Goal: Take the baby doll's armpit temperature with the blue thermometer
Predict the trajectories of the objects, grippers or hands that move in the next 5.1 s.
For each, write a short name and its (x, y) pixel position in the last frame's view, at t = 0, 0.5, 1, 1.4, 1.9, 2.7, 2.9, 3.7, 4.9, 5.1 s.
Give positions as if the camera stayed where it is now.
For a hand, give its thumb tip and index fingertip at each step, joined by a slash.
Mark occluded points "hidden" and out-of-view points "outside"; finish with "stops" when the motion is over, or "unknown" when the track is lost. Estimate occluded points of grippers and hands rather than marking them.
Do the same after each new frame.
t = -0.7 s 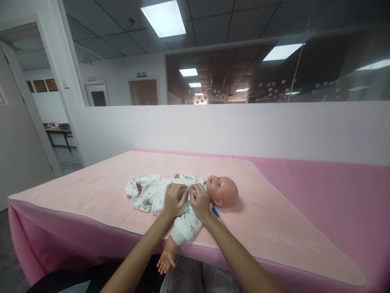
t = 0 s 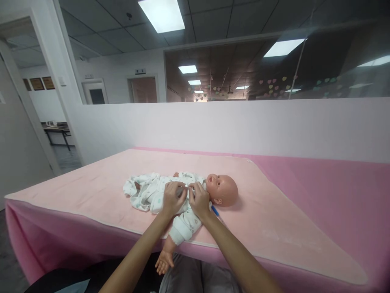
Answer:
blue thermometer: (218, 215) (218, 215) (218, 215) (218, 215) (218, 215) (218, 215) (218, 215) (218, 215) (233, 206) (213, 181)
left hand: (185, 188)/(185, 188) (177, 196)/(179, 191) (170, 192)/(172, 192) (171, 193)/(174, 191) (171, 190)/(173, 190) (171, 190)/(173, 192) (171, 191)/(175, 192) (172, 191)/(177, 188) (202, 188)/(204, 182) (194, 173)/(194, 170)
right hand: (192, 187)/(188, 187) (192, 189)/(188, 189) (192, 188)/(188, 188) (192, 189)/(188, 188) (192, 188)/(188, 189) (191, 189)/(188, 190) (192, 189)/(189, 190) (192, 189)/(188, 189) (250, 216)/(246, 215) (225, 184)/(223, 188)

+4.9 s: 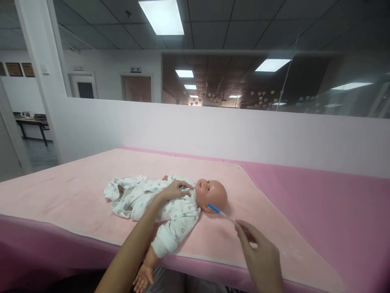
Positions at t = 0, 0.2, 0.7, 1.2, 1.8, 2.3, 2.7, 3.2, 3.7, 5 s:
blue thermometer: (221, 213) (202, 186) hidden hidden hidden hidden hidden hidden hidden hidden
left hand: (190, 193)/(193, 187) (184, 177)/(184, 174) (179, 174)/(182, 173) (182, 174)/(181, 175) (180, 178)/(177, 183) (182, 179)/(176, 184) (182, 180)/(174, 184) (181, 180)/(174, 185) (181, 180)/(174, 184) (229, 186)/(228, 182)
right hand: (237, 224)/(233, 223) (214, 190)/(212, 194) (184, 177)/(183, 180) (193, 190)/(195, 195) (215, 177)/(209, 180) (218, 177)/(214, 180) (218, 178)/(211, 182) (219, 177)/(212, 182) (218, 178)/(214, 184) (219, 179)/(220, 186)

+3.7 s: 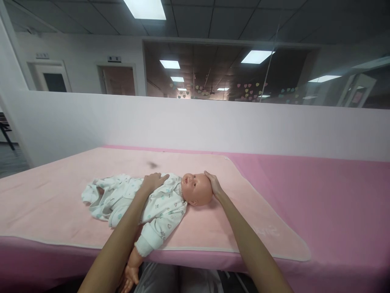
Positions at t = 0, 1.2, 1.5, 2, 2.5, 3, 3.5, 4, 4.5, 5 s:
left hand: (168, 176)/(161, 180) (215, 177)/(214, 173) (215, 178)/(217, 179) (233, 183)/(231, 179) (213, 181)/(209, 182) (214, 178)/(212, 177) (169, 172)/(172, 171) (173, 184)/(177, 176) (163, 172)/(165, 173) (162, 171)/(166, 171)
right hand: (204, 170)/(200, 177) (205, 172)/(206, 178) (205, 172)/(208, 179) (204, 173)/(207, 180) (205, 173)/(207, 180) (205, 172)/(206, 178) (204, 171)/(201, 176) (205, 170)/(201, 172) (189, 174)/(186, 179) (171, 177)/(170, 180)

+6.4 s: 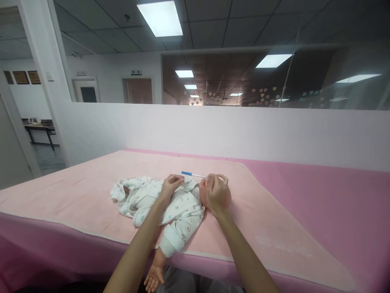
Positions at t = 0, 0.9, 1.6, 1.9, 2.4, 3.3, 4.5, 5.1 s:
blue thermometer: (193, 174) (189, 180) (213, 222) (209, 222) stops
left hand: (184, 180)/(183, 179) (176, 174)/(182, 177) (191, 189)/(191, 188) (191, 189)/(191, 188) (189, 188)/(192, 187) (186, 184)/(187, 185) (187, 191)/(190, 187) (184, 189)/(186, 190)
right hand: (213, 177)/(207, 179) (207, 179)/(202, 181) (225, 231)/(220, 231) (219, 234)/(215, 236) (219, 235)/(216, 234) (190, 192)/(187, 186) (191, 190)/(187, 188) (190, 190)/(186, 191)

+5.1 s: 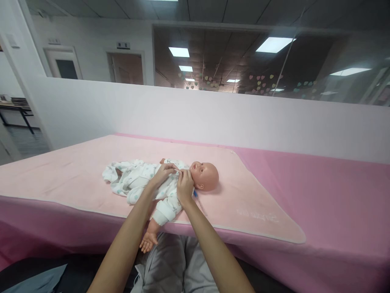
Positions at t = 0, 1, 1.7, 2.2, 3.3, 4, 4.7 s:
left hand: (176, 170)/(178, 172) (175, 169)/(177, 170) (161, 173)/(165, 171) (161, 173)/(166, 170) (165, 175)/(168, 167) stops
right hand: (182, 171)/(178, 173) (179, 173)/(178, 170) (169, 178)/(166, 175) (167, 176)/(164, 176) (171, 174)/(168, 173) stops

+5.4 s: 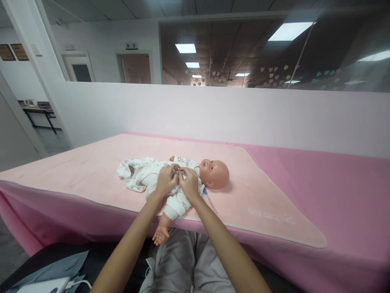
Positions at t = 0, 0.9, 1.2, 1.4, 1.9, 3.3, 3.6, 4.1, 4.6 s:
left hand: (175, 174)/(179, 169) (169, 173)/(171, 170) (172, 172)/(177, 172) (174, 171)/(178, 171) (175, 176)/(176, 173) (161, 177)/(163, 168) (162, 176)/(164, 171) stops
right hand: (181, 173)/(178, 171) (181, 171)/(178, 170) (182, 171)/(179, 170) (183, 171)/(179, 171) (179, 174)/(176, 175) (166, 175)/(165, 174) (166, 172)/(167, 174) stops

